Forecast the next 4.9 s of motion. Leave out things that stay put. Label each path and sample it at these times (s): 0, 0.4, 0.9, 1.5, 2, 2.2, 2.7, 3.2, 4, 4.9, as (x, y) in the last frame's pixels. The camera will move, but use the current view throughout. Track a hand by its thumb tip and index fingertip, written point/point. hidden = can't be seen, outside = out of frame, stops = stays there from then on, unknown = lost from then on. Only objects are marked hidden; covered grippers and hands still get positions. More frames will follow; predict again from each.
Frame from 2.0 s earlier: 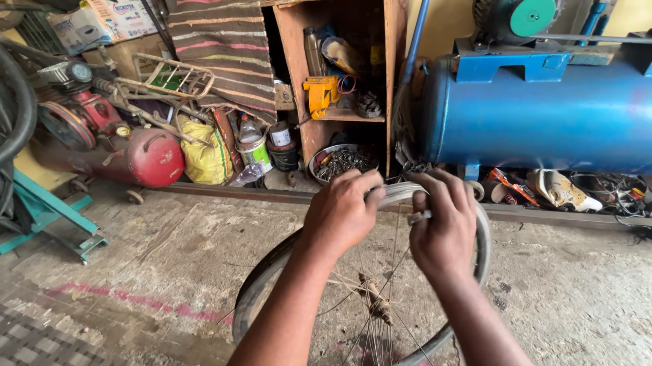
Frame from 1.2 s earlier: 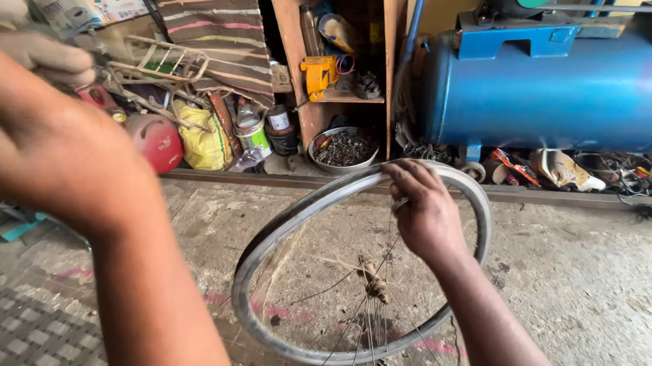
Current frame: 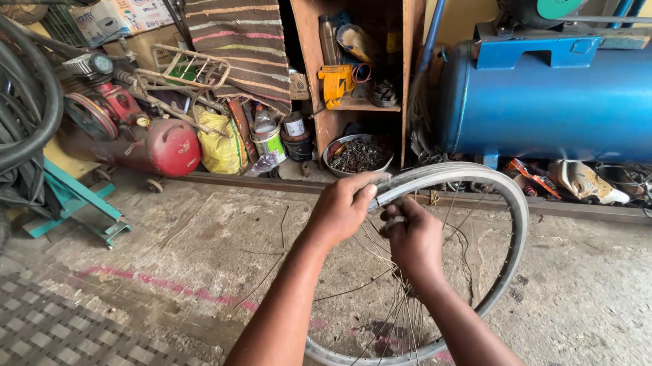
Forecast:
silver spoked bicycle wheel: (405, 268) (398, 268) (391, 269) (404, 263) (405, 265) (410, 262) (399, 264) (384, 269) (380, 265) (382, 261)
small round metal spoke wrench: (392, 225) (417, 222) (425, 213) (440, 203) (443, 205) (454, 206) (416, 221) (382, 234) (396, 192) (397, 186)
thin bent metal spoke: (374, 224) (392, 218) (354, 143) hidden hidden hidden hidden hidden hidden hidden
left hand: (374, 184)/(383, 172) (393, 173)/(392, 175) (260, 83)/(270, 84) (342, 197)/(333, 184) (362, 211)/(351, 214) (368, 221)/(357, 202) (352, 223)/(343, 186) (383, 196)/(368, 179) (359, 195)/(354, 169) (359, 191)/(355, 164)
right hand: (394, 210)/(386, 209) (424, 199)/(419, 198) (425, 189)/(425, 174) (435, 182)/(437, 163) (442, 182)/(438, 161) (460, 180)/(458, 165) (460, 207)/(451, 208) (387, 222)/(379, 222) (393, 202)/(400, 194) (394, 196)/(395, 192)

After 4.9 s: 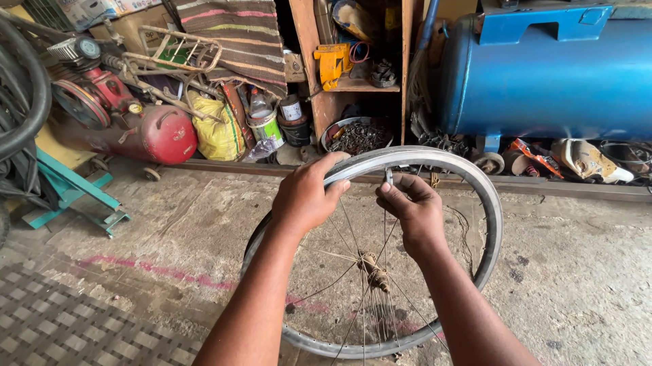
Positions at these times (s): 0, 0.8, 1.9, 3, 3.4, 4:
silver spoked bicycle wheel: (372, 255) (370, 251) (378, 253) (387, 251) (394, 247) (388, 251)
left hand: (348, 183)/(344, 155) (348, 181)/(345, 154) (354, 181)/(352, 154) (351, 170)/(348, 145) (333, 177)/(330, 156) (341, 174)/(333, 156)
right hand: (385, 187)/(386, 182) (386, 186)/(386, 186) (386, 186)/(394, 175) (394, 172)/(387, 167) (387, 169)/(376, 174) (385, 180)/(379, 174)

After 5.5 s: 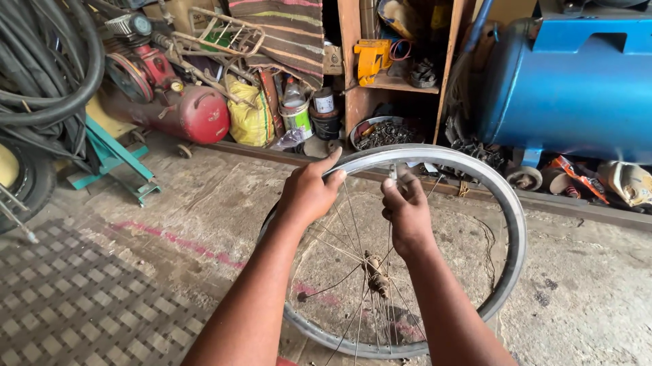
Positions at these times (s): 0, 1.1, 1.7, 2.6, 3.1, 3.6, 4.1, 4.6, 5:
right hand: (389, 180)/(393, 174) (411, 171)/(396, 173) (392, 182)/(391, 175) (408, 177)/(398, 180) (393, 182)/(389, 176) (386, 182)/(390, 174) (411, 174)/(392, 182) (399, 178)/(387, 178) (396, 176)/(384, 174)

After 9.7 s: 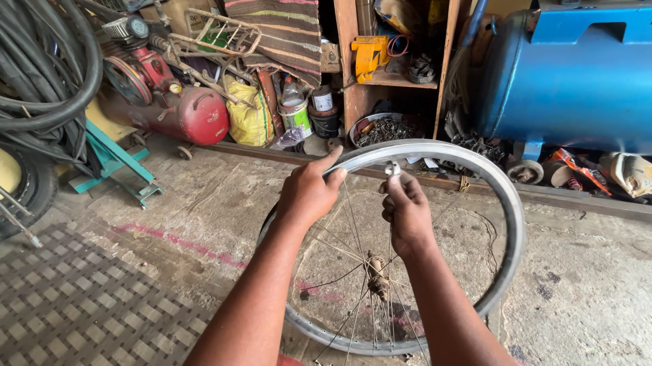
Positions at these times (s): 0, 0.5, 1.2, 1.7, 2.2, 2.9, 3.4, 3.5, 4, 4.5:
silver spoked bicycle wheel: (389, 250) (390, 251) (381, 247) (381, 247) (359, 269) (355, 284) (357, 285) (358, 283) (361, 281) (365, 282)
small round metal spoke wrench: (392, 171) (397, 171) (437, 189) (363, 186) (367, 200) (366, 212) (358, 197) stops
left hand: (345, 171)/(340, 148) (346, 172)/(341, 148) (331, 169)/(326, 147) (332, 178)/(332, 149) (346, 172)/(340, 153) (354, 203)/(326, 166) (346, 208)/(326, 168) (347, 210)/(326, 168) (343, 215)/(330, 173) (346, 218)/(330, 175)
right hand: (393, 178)/(390, 174) (405, 173)/(392, 176) (429, 187)/(424, 191) (366, 190)/(355, 190) (370, 200)/(363, 211) (366, 215)/(359, 215) (356, 206)/(365, 190) (356, 207)/(364, 190) (355, 203)/(362, 197) (354, 198)/(364, 203)

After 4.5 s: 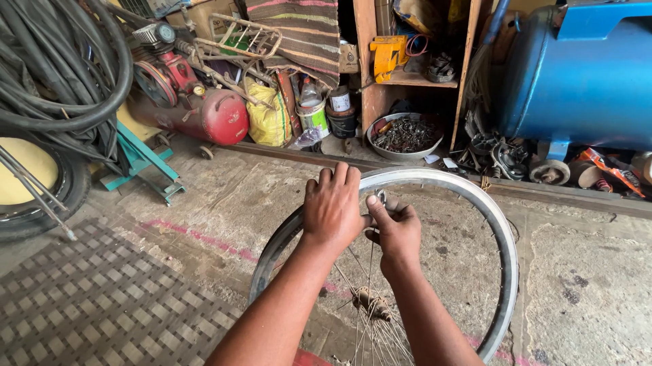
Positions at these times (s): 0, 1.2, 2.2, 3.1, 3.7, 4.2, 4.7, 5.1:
left hand: (365, 219)/(349, 177) (361, 215)/(349, 177) (360, 214)/(347, 179) (362, 212)/(350, 178) (364, 212)/(353, 178) (368, 211)/(352, 176) (354, 215)/(344, 177) (337, 210)/(334, 188)
right hand: (374, 199)/(383, 204) (374, 211)/(383, 196) (371, 212)/(381, 193) (380, 206)/(379, 204) (374, 203)/(388, 195) (375, 206)/(378, 204) (366, 206)/(376, 198) (369, 204)/(382, 191)

